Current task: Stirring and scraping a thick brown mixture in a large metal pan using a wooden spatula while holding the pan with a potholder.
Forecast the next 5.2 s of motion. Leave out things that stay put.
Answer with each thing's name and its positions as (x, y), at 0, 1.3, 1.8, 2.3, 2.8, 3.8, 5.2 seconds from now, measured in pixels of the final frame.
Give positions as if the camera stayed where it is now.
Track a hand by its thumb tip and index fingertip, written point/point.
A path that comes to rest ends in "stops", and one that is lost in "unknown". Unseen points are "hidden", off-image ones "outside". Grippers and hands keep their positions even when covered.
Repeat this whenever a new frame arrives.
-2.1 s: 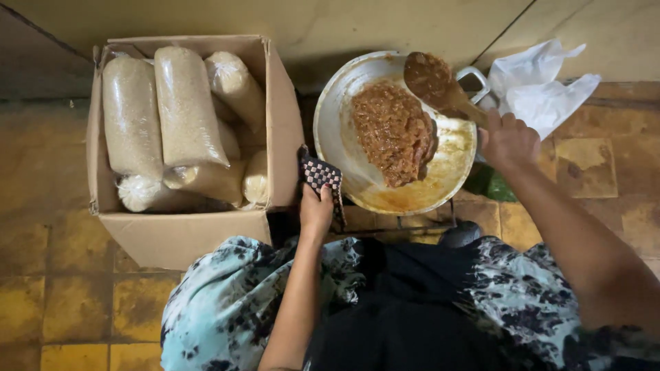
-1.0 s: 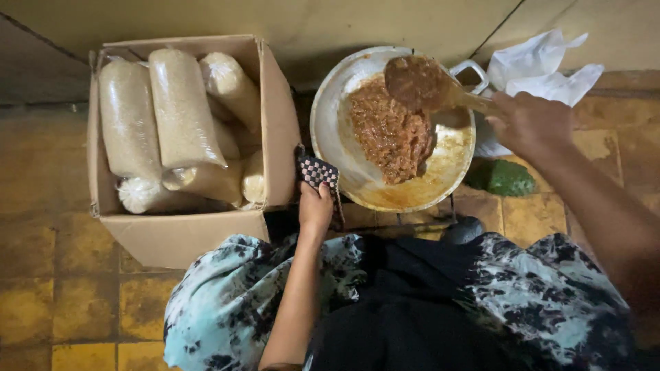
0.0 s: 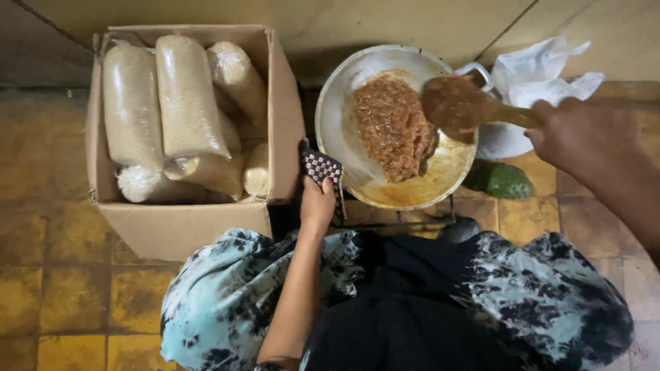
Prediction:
wooden spatula: (476, 108) (464, 124) (489, 149) (473, 151) (392, 168) (454, 129) (395, 161)
right hand: (533, 136)/(548, 118) (525, 155)/(539, 134) (527, 166)/(533, 178) (520, 162)/(536, 151) (399, 199)/(413, 189) (462, 169)/(439, 189) (405, 189)/(418, 176)

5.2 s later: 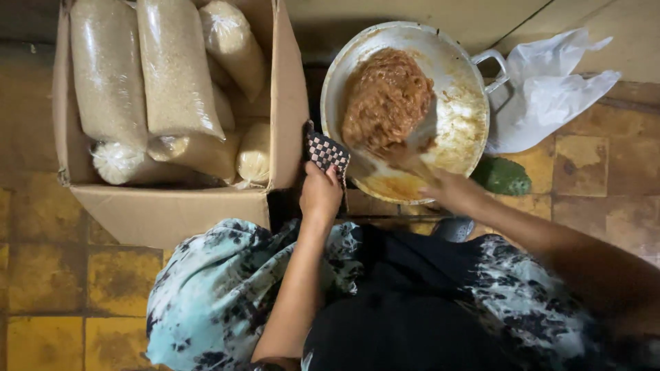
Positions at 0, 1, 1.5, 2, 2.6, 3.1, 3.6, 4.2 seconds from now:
wooden spatula: (402, 157) (498, 100) (494, 137) (470, 146) (391, 117) (449, 155) (442, 152) (389, 155)
right hand: (411, 188)/(424, 174) (486, 171)/(465, 176) (564, 147)/(549, 189) (525, 172)/(516, 153) (389, 133)/(383, 147) (462, 173)/(439, 190) (457, 187)/(463, 191) (407, 190)/(419, 179)

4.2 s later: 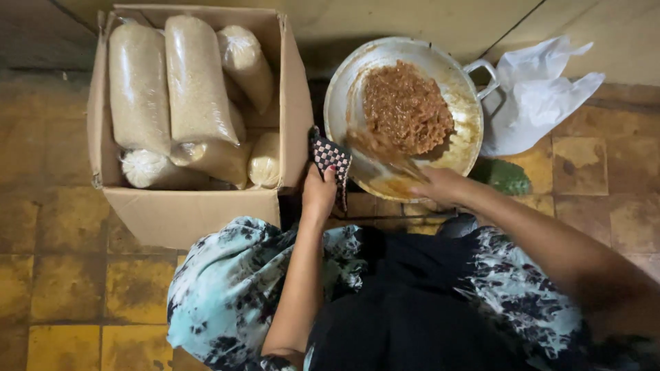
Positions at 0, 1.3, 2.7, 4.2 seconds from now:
wooden spatula: (390, 158) (506, 151) (408, 95) (463, 130)
right hand: (408, 189)/(420, 180) (543, 172)/(555, 161) (437, 100)/(429, 89) (522, 169)/(520, 151)

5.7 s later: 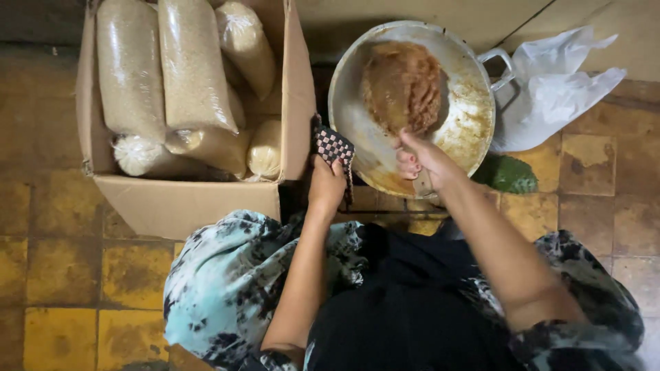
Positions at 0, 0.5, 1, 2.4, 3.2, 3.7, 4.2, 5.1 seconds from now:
wooden spatula: (397, 122) (463, 131) (447, 151) (462, 141) (434, 119) (470, 148) (403, 192) (403, 192)
checkered potholder: (333, 146) (334, 145) (334, 143) (333, 149) (329, 144) (329, 144) (326, 145) (320, 146)
left hand: (336, 161)/(329, 161) (336, 158)/(328, 158) (336, 159)/(328, 157) (338, 160)/(328, 166) (332, 159)/(324, 161) (332, 159)/(325, 159) (328, 156)/(321, 155) (324, 156)/(314, 156)
right hand: (404, 131)/(395, 144) (479, 158)/(447, 175) (461, 168)/(445, 197) (494, 164)/(494, 141) (447, 123)/(427, 132) (495, 161)/(484, 215) (426, 205)/(418, 224) (452, 205)/(459, 206)

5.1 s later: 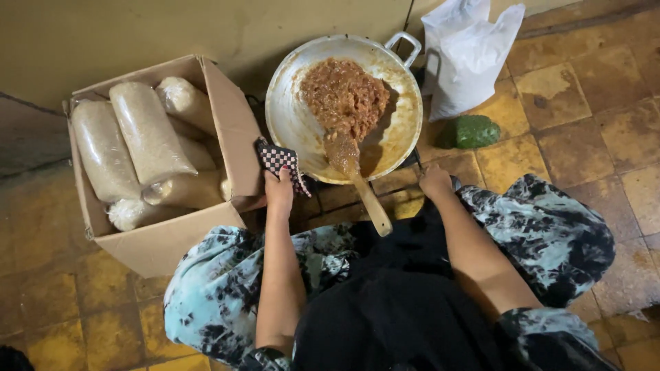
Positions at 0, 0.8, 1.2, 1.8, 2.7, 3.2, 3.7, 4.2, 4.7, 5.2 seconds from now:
wooden spatula: (356, 177) (356, 177) (356, 177) (356, 177) (356, 177) (379, 137) (392, 95) (388, 106) (423, 53) (413, 103)
large metal pan: (344, 109) (342, 107) (347, 110) (359, 100) (354, 106) (348, 105) stops
checkered potholder: (277, 160) (280, 159) (280, 160) (287, 152) (291, 164) (290, 157) (286, 157) (288, 158) stops
left hand: (283, 167)/(277, 170) (283, 167)/(276, 164) (287, 165)/(282, 167) (290, 159)/(287, 154) (295, 170)/(294, 172) (294, 169)/(290, 173) (291, 168)/(284, 175) (290, 168)/(285, 174) (291, 170)/(285, 176) (296, 171)/(291, 173)
right hand: (422, 173)/(432, 171) (442, 90)/(440, 94) (409, 44)/(421, 35) (432, 36)/(441, 32) (372, 126)/(369, 130) (404, 151)/(407, 133) (427, 105)/(430, 83) (421, 114)/(433, 117) (465, 32)/(487, 26) (443, 106)/(452, 87)

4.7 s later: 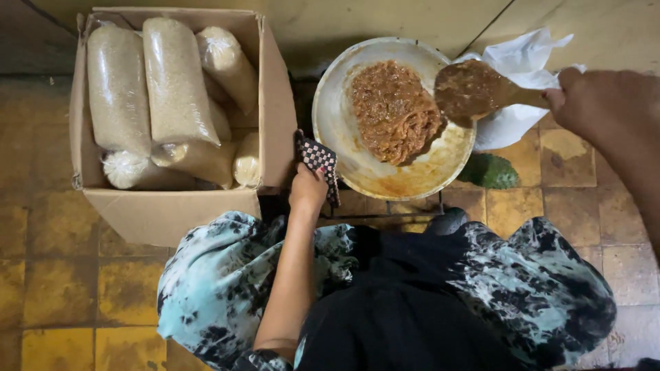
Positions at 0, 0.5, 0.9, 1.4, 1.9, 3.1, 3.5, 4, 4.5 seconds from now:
wooden spatula: (493, 93) (458, 135) (392, 158) (409, 128) (485, 95) (450, 100) (401, 90) (455, 94) (434, 162)
right hand: (553, 90)/(576, 92) (494, 151)/(508, 135) (389, 183)/(408, 169) (414, 135)/(426, 160) (474, 165)/(457, 163) (473, 121)/(482, 107) (440, 106)/(439, 88) (499, 109)/(512, 91) (457, 177)/(459, 165)

